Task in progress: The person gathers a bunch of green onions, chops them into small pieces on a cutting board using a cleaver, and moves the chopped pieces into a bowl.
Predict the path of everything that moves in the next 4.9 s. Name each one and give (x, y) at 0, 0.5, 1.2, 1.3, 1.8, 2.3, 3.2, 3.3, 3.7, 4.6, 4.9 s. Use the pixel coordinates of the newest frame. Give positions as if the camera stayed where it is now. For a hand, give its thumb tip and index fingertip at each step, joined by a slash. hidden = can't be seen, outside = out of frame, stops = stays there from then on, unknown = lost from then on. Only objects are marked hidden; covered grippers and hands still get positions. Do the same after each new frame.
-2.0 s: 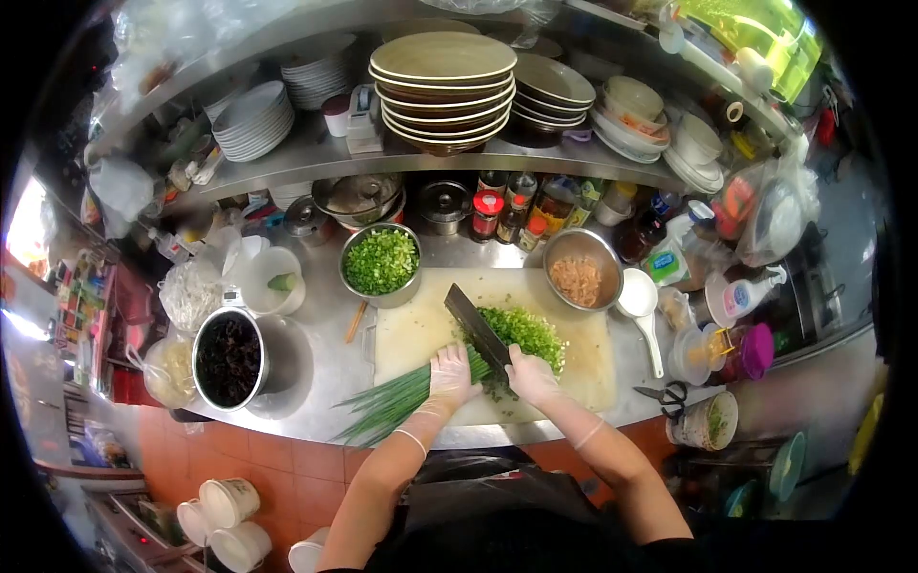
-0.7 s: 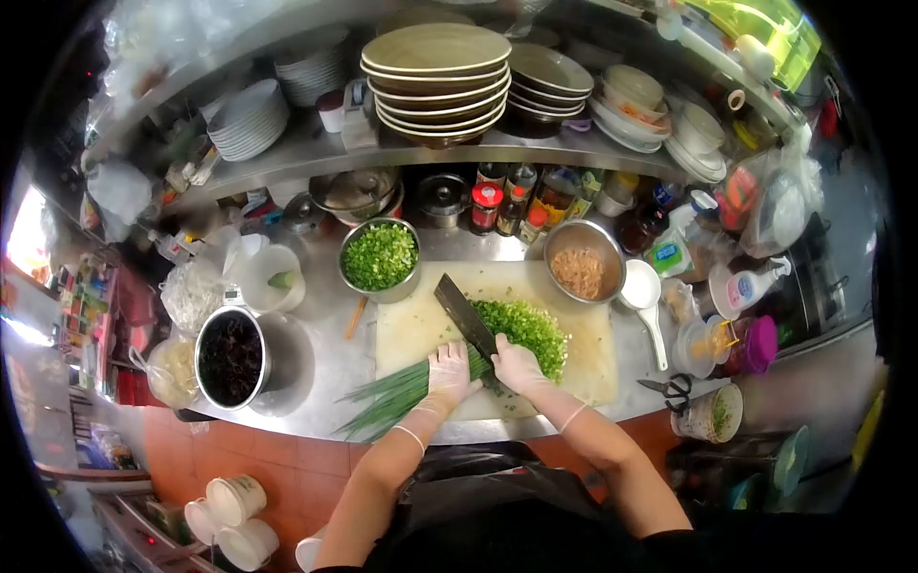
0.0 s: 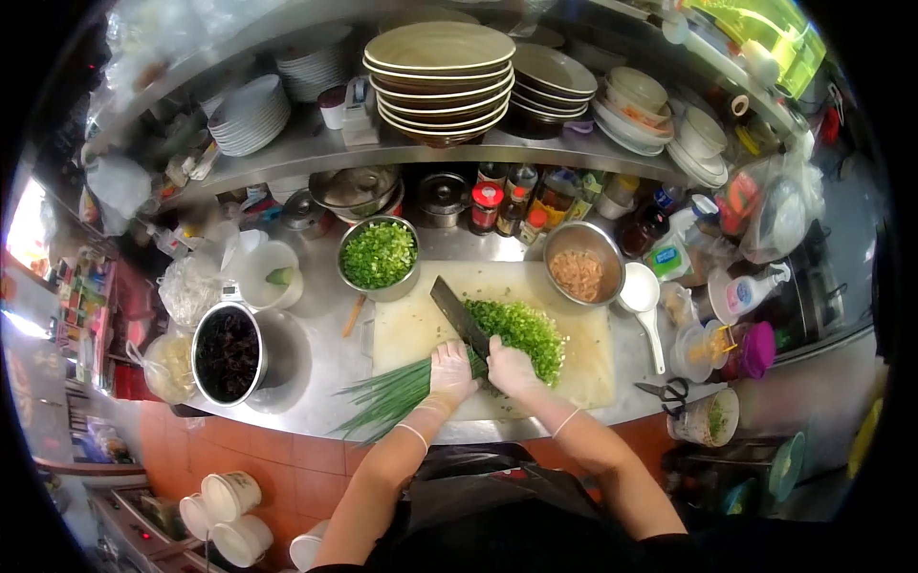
cleaver with dark blade: (462, 319) (479, 341) (479, 341) (472, 337) (475, 337) (468, 322) (477, 330) (480, 343) (460, 318) (470, 326) (474, 344)
right hand: (493, 363)/(498, 351) (509, 378)/(514, 367) (511, 379)/(517, 366) (504, 378)/(509, 366) (508, 377)/(515, 366) (497, 362)/(505, 350) (508, 371)/(516, 359) (512, 380)/(519, 367) (489, 358)/(495, 347) (502, 367)/(511, 355) (504, 381)/(511, 369)

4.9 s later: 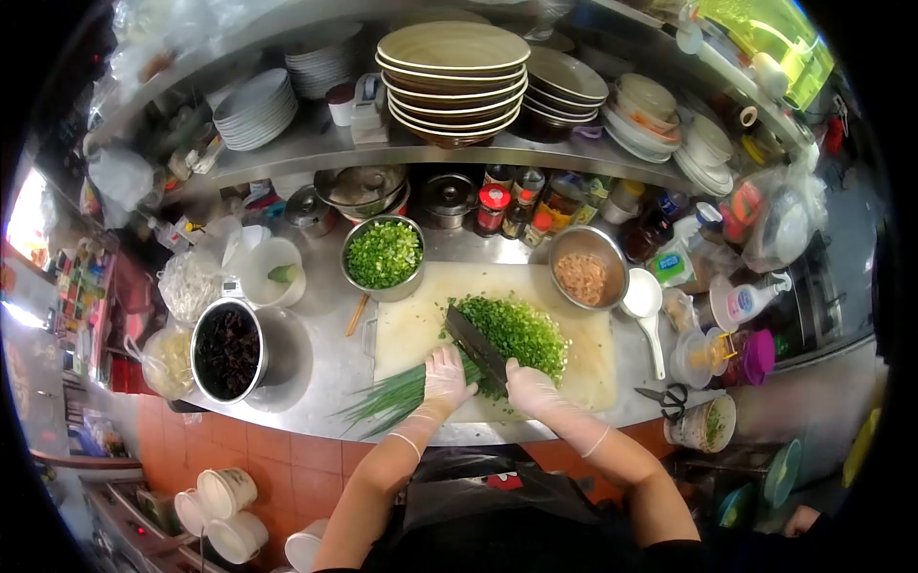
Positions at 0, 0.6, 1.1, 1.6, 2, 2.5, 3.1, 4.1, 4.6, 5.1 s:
cleaver with dark blade: (478, 347) (480, 346) (469, 325) (456, 328) (482, 338) (470, 326) (459, 321) (480, 337) (469, 324) (462, 332)
right hand: (507, 384)/(514, 372) (513, 383)/(521, 371) (501, 365)/(508, 354) (492, 376)/(495, 361) (512, 379)/(520, 367) (497, 366)/(505, 354) (493, 363)/(498, 354) (509, 379)/(517, 366) (496, 365)/(505, 352) (493, 374)/(499, 365)

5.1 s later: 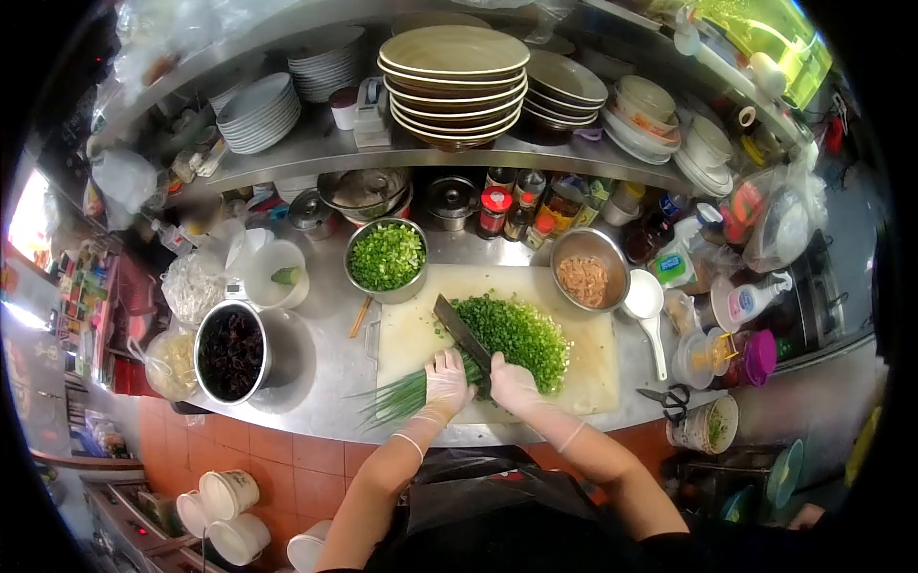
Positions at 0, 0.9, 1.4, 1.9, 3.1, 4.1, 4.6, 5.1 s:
cleaver with dark blade: (465, 334) (472, 328) (467, 338) (475, 350) (475, 341) (464, 344) (474, 346) (471, 334)

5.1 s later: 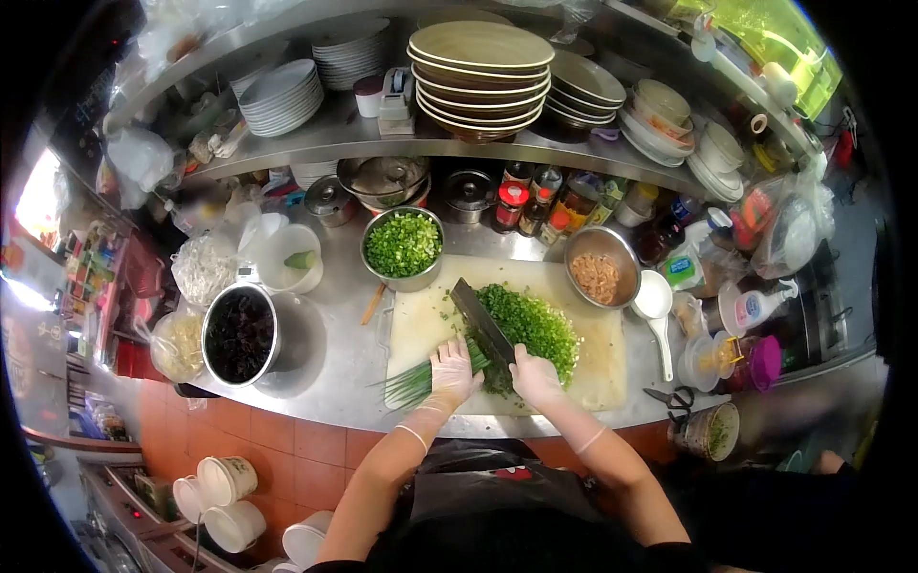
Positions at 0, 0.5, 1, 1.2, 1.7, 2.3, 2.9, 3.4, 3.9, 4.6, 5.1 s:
cleaver with dark blade: (485, 324) (469, 320) (470, 341) (467, 324) (476, 337) (481, 344) (481, 343) (483, 328) (470, 323) (472, 326) (465, 329)
right hand: (511, 368)/(520, 357) (497, 363)/(505, 352) (505, 384)/(507, 371) (495, 365)/(502, 356) (504, 376)/(511, 366) (509, 381)/(516, 372) (509, 381)/(517, 370) (511, 374)/(520, 364) (497, 364)/(504, 353) (498, 367)/(505, 357) (492, 375)/(502, 365)

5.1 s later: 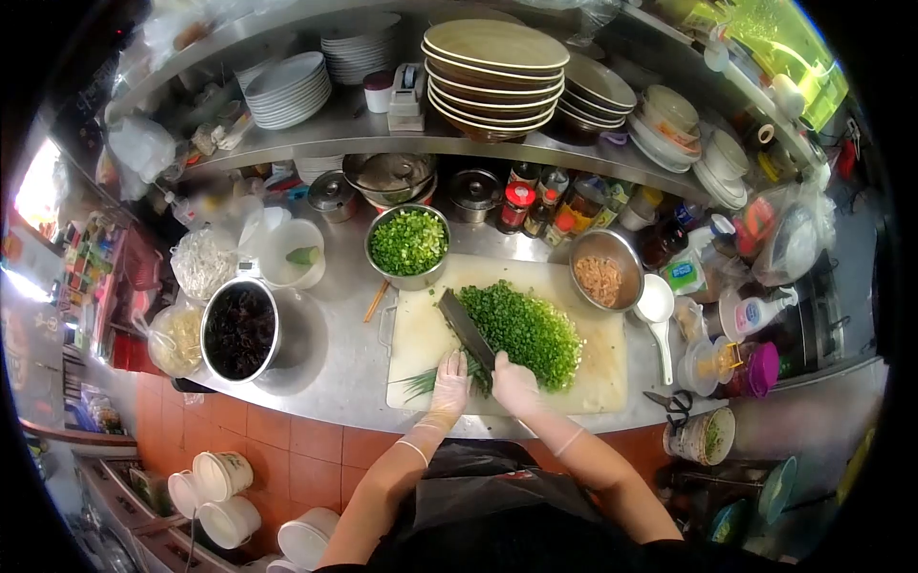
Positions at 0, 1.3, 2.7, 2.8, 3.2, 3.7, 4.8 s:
cleaver with dark blade: (469, 329) (482, 344) (472, 334) (466, 324) (479, 342) (482, 339) (459, 326)

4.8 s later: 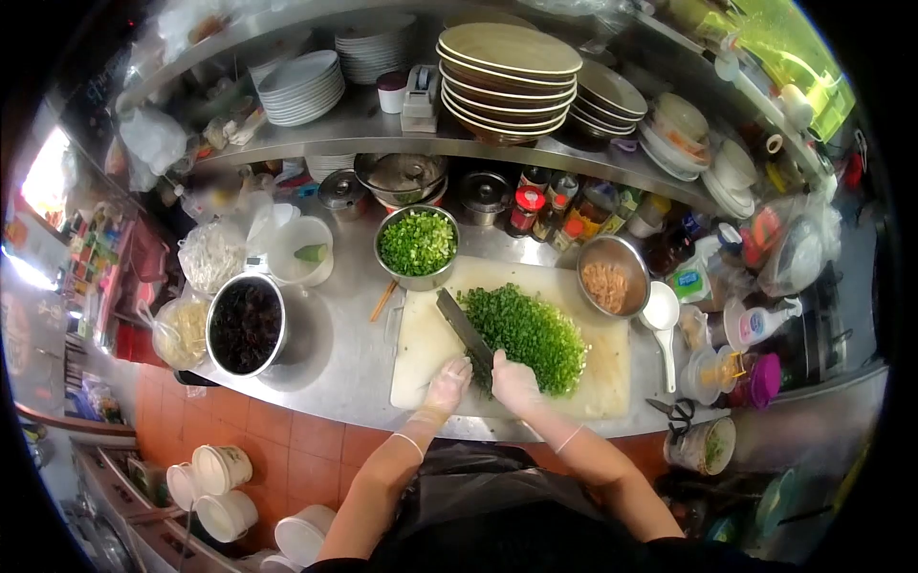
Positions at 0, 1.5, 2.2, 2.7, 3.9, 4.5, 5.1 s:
cleaver with dark blade: (466, 328) (483, 341) (475, 331) (474, 327) (476, 336) (480, 331) (476, 326)

